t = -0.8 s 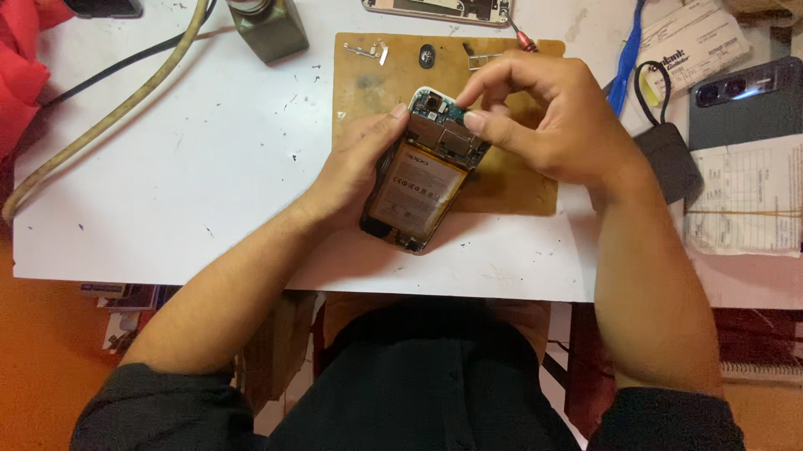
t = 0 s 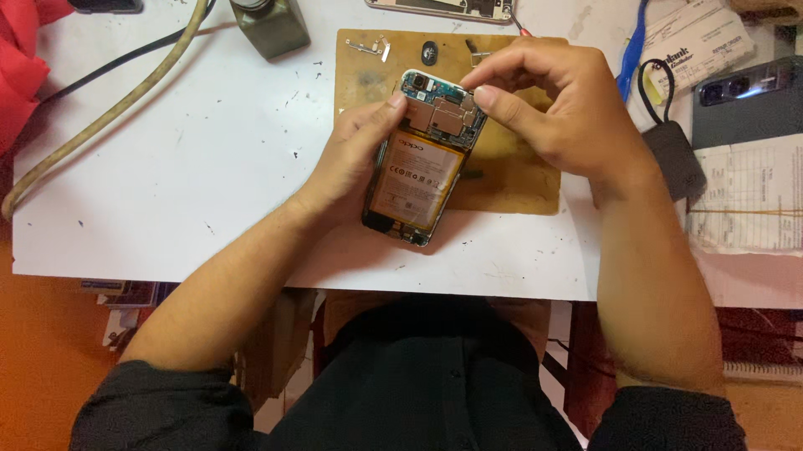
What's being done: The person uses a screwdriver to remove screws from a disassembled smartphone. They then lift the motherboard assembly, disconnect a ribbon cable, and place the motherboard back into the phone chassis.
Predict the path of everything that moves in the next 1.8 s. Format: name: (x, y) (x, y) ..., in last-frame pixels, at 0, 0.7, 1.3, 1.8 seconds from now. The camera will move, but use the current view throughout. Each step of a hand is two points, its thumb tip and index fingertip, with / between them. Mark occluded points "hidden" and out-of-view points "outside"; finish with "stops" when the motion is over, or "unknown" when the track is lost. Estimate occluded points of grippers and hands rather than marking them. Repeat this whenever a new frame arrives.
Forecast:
disassembled smartphone with exposed battery: (424, 159) (428, 172) (432, 189) (430, 188)
left hand: (403, 102)/(430, 133) (422, 132)/(444, 157) (444, 160)/(454, 174) (434, 163)/(444, 178)
right hand: (480, 97)/(469, 88) (464, 107)/(455, 105) (459, 132)/(464, 140) (453, 133)/(445, 119)

